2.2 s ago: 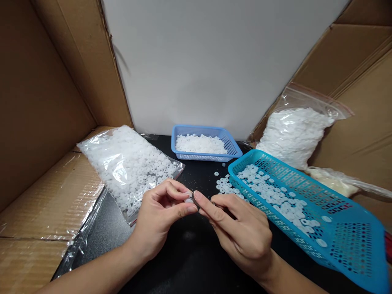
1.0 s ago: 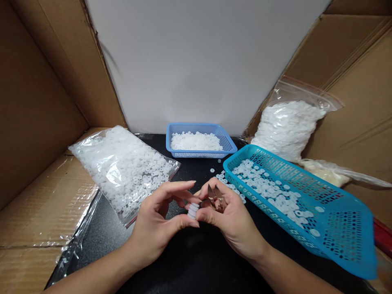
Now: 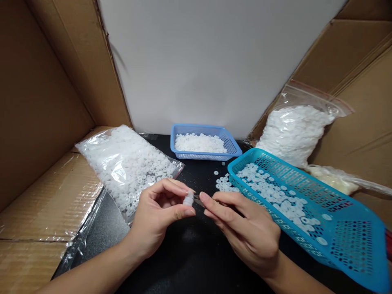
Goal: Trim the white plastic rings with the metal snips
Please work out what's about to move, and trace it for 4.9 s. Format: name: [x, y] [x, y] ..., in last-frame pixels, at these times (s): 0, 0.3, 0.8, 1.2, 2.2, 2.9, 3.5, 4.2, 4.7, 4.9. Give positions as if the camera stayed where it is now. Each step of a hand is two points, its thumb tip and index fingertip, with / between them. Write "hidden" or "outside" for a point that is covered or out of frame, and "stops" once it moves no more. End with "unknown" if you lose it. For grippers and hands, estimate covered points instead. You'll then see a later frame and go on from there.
metal snips: [207, 204] [213, 203] [213, 204] [209, 197] [227, 197] [224, 201] [221, 202] [208, 204] [213, 202] [215, 202]
stack of white plastic rings: [189, 200] [190, 201] [192, 202] [193, 202] [188, 201] [203, 203] [198, 203] [190, 199] stops
left hand: [197, 211]/[185, 199] [198, 211]/[188, 197] [200, 214]/[190, 195] [200, 214]/[191, 193] [196, 211]/[185, 188] [197, 202]/[194, 189] [200, 202]/[198, 188] [191, 201]/[191, 195] [194, 202]/[195, 197] [196, 203]/[193, 190]
right hand: [211, 207]/[200, 196] [211, 205]/[200, 197] [213, 207]/[199, 199] [219, 201]/[204, 191] [210, 195]/[212, 204] [198, 203]/[200, 200] [202, 211]/[194, 190] [211, 204]/[197, 191] stops

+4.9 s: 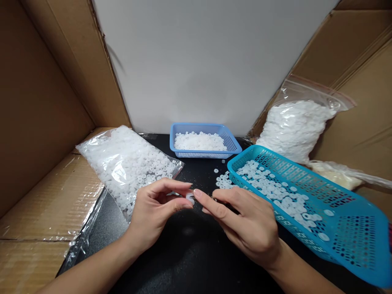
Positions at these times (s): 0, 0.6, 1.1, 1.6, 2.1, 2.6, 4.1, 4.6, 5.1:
metal snips: [213, 200] [208, 198] [216, 197] [213, 191] [212, 190] [213, 189] [269, 198] outside [275, 278]
stack of white plastic rings: [190, 198] [191, 198] [197, 205] [198, 206] [198, 208] [197, 207] [251, 202] hidden hidden
left hand: [194, 201]/[191, 188] [195, 201]/[190, 181] [198, 212]/[194, 174] [197, 211]/[195, 173] [197, 213]/[191, 171] [199, 212]/[191, 170] outside unknown
right hand: [211, 203]/[195, 192] [213, 199]/[197, 188] [196, 211]/[204, 198] [199, 201]/[198, 195] [198, 212]/[199, 193] [200, 194]/[196, 190] [253, 197]/[248, 201] outside [264, 269]/[246, 264]

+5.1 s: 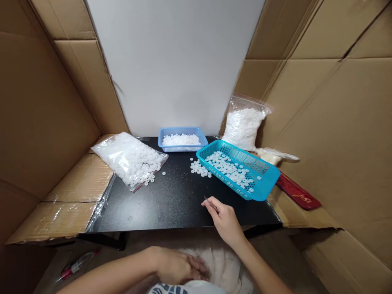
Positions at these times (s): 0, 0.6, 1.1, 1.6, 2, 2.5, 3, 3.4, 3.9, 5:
metal snips: [211, 205] [167, 169] [161, 173] [172, 167] [174, 165] [172, 169] [170, 168] [174, 166] [174, 166] [176, 163]
left hand: [195, 288]/outside [153, 183]/[152, 187] [146, 153]/[146, 153] [162, 163]/[163, 164] [161, 163]/[164, 164] [162, 163]/[163, 162] [162, 163]/[164, 163] [161, 164]/[165, 163] [163, 165]/[165, 164] [157, 174]/[163, 172]
right hand: [204, 200]/[200, 204] [161, 172]/[162, 170] [158, 174]/[155, 172] [161, 166]/[163, 168] [163, 164]/[163, 165] [167, 166]/[161, 165] [163, 167]/[160, 165] [164, 165]/[164, 165] [163, 167]/[164, 167] [166, 166]/[168, 164]

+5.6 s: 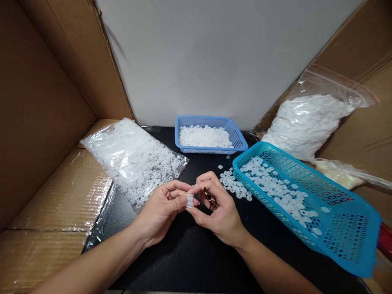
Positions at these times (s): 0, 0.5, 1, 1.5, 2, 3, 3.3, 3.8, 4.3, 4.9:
metal snips: [210, 198] [212, 199] [211, 199] [213, 195] [207, 188] [203, 198] stops
stack of white plastic rings: [190, 201] [192, 202] [192, 201] [194, 196] [184, 188] [185, 194] [186, 195] [186, 197] [185, 199] [183, 200]
left hand: [192, 195]/[193, 191] [194, 198]/[195, 197] [193, 196]/[196, 190] [198, 204]/[197, 185] [190, 192]/[187, 179] [190, 198]/[182, 189] [191, 199]/[183, 191] [190, 201]/[184, 193] [190, 203]/[184, 195] [189, 206]/[184, 197]
right hand: [188, 203]/[190, 195] [190, 203]/[193, 196] [190, 202]/[192, 196] [193, 200]/[195, 193] [206, 194]/[197, 170] [201, 199]/[196, 183] [200, 200]/[194, 184] [201, 200]/[192, 188] [201, 202]/[191, 190] [201, 204]/[189, 192]

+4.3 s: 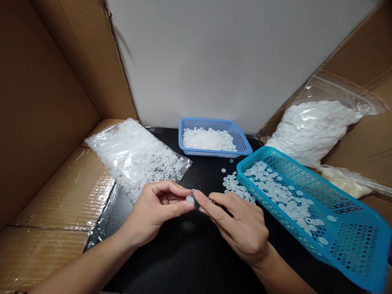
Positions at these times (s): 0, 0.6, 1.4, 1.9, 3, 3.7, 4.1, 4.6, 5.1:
metal snips: [211, 202] [209, 203] [206, 205] [212, 192] [210, 203] [207, 205] [208, 206] [220, 186] [221, 187]
left hand: [196, 206]/[189, 197] [194, 209]/[189, 199] [194, 211]/[187, 204] [192, 214]/[193, 190] [191, 208]/[187, 199] [193, 212]/[185, 203] [194, 213]/[186, 202] [192, 213]/[192, 194] [191, 209]/[194, 192]
right hand: [206, 205]/[196, 192] [206, 207]/[194, 195] [205, 207]/[191, 197] [218, 195]/[213, 181] [205, 206]/[194, 195] [206, 209]/[192, 199] [206, 210]/[192, 199] [220, 191]/[215, 173] [222, 189]/[210, 179]

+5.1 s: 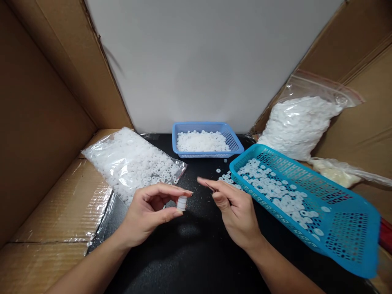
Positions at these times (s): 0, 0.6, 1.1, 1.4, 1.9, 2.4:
metal snips: [211, 189] [206, 202] [205, 204] [205, 203] [211, 197] [205, 197]
stack of white plastic rings: [181, 203] [182, 199] [182, 203] [183, 203] [183, 201] [192, 194]
left hand: [183, 212]/[184, 195] [184, 208]/[181, 193] [186, 212]/[182, 198] [187, 212]/[182, 199] [188, 210]/[182, 194] [190, 202]/[192, 197]
right hand: [211, 190]/[201, 181] [201, 205]/[192, 192] [200, 206]/[187, 194] [200, 206]/[186, 196] [205, 199]/[200, 186] [187, 197]/[191, 196]

